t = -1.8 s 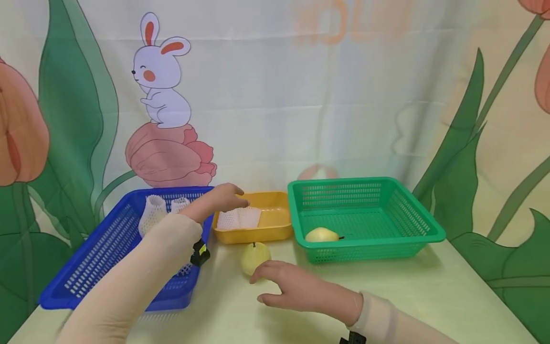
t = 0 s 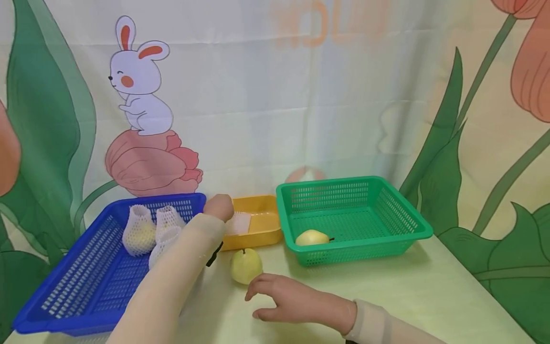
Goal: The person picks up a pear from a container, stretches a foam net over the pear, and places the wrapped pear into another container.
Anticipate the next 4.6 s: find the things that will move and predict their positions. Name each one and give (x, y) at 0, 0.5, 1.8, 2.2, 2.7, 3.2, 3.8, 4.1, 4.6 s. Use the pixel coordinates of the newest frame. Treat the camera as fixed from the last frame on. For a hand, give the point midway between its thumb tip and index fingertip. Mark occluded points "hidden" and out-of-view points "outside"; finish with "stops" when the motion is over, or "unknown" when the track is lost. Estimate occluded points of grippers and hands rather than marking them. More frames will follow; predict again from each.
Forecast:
white foam net: hidden (228, 205) (250, 204) (250, 210) (249, 209) (249, 232) (243, 245) (242, 252) (247, 260)
left hand: (227, 205) (223, 195) (244, 212) (237, 215) (230, 219) (232, 244) (224, 252) (225, 262) (228, 275)
right hand: (248, 292) (246, 281) (252, 214) (254, 216) (260, 213) (269, 230) (255, 254) (255, 259) (260, 264)

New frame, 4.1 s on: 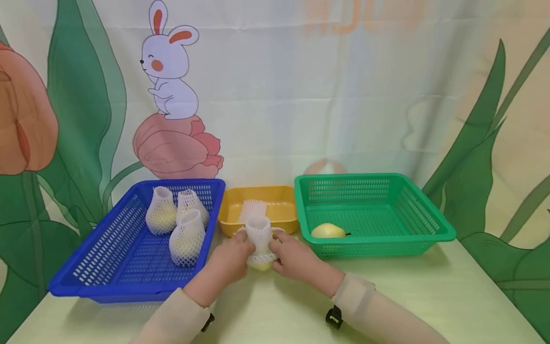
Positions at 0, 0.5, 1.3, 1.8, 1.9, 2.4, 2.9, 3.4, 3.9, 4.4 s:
yellow pear: (261, 256) (264, 253) (263, 256) (265, 257) (265, 256) (266, 257) (267, 256) (266, 239) (259, 220) (233, 197)
white foam net: (260, 240) (263, 248) (263, 253) (266, 253) (266, 253) (266, 253) (267, 252) (266, 235) (258, 216) (232, 193)
left hand: (242, 248) (244, 262) (251, 256) (262, 238) (262, 240) (261, 242) (261, 237) (261, 225) (252, 208) (230, 188)
right hand: (270, 248) (275, 253) (277, 257) (282, 270) (283, 269) (284, 275) (285, 273) (282, 267) (272, 260) (247, 257)

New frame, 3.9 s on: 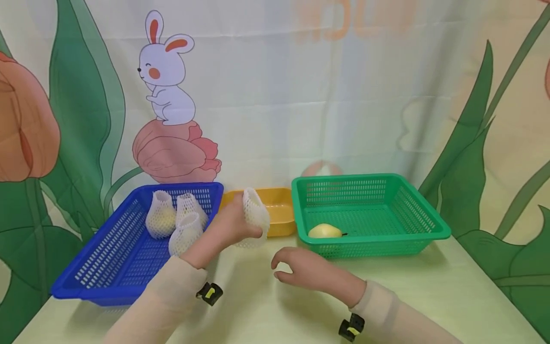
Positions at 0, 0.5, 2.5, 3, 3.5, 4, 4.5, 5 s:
yellow pear: (254, 222) (228, 199) (154, 237) (156, 237) (153, 240) stops
white foam net: (253, 218) (227, 195) (154, 233) (155, 235) (152, 237) stops
left hand: (249, 211) (227, 191) (163, 224) (163, 226) (163, 221) (155, 193) (168, 190) (196, 208)
right hand: (269, 261) (244, 258) (188, 275) (188, 275) (188, 276) (189, 273) (213, 263) (239, 248)

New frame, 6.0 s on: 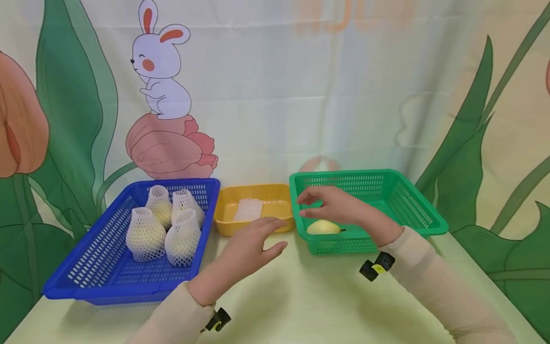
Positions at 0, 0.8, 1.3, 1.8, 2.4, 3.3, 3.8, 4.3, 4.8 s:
yellow pear: (323, 228) (323, 228) (323, 228) (324, 228) (324, 228) (320, 222) (325, 202) (312, 200) (274, 219)
left hand: (279, 227) (304, 234) (304, 234) (304, 234) (304, 234) (305, 235) (305, 233) (293, 236) (257, 262)
right hand: (291, 205) (307, 200) (312, 209) (315, 216) (313, 217) (306, 213) (308, 192) (297, 191) (265, 208)

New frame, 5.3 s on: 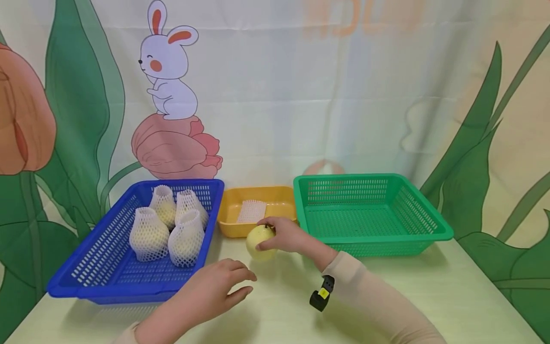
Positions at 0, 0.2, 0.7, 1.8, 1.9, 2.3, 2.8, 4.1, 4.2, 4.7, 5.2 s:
yellow pear: (262, 243) (262, 248) (263, 252) stops
white foam net: (252, 211) (252, 211) (252, 211) (252, 211) (252, 211) (252, 211) (252, 211) (249, 208) (248, 206) (248, 190) (253, 175)
left hand: (250, 273) (247, 275) (246, 278) (245, 226) (247, 213) (254, 189) (255, 202) (244, 200) (244, 196) (247, 176) (240, 172)
right hand: (254, 229) (253, 234) (254, 238) (262, 247) (265, 253) (277, 269) (288, 283) (287, 281) (286, 280) (277, 256) (269, 220)

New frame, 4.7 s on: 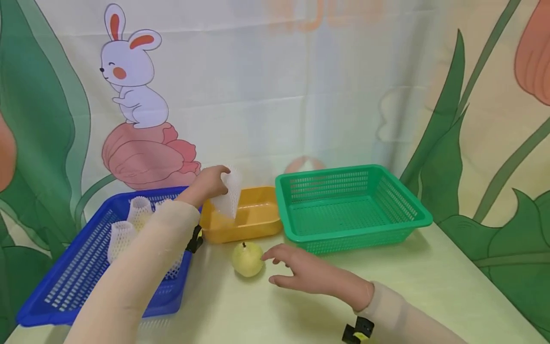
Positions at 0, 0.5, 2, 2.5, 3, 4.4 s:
white foam net: (228, 194) (227, 179) (246, 214) (245, 199) (248, 243) (249, 254)
left hand: (227, 179) (217, 176) (239, 209) (220, 199) (228, 246) (233, 262)
right hand: (262, 259) (250, 223) (250, 206) (267, 200) (263, 240) (262, 259)

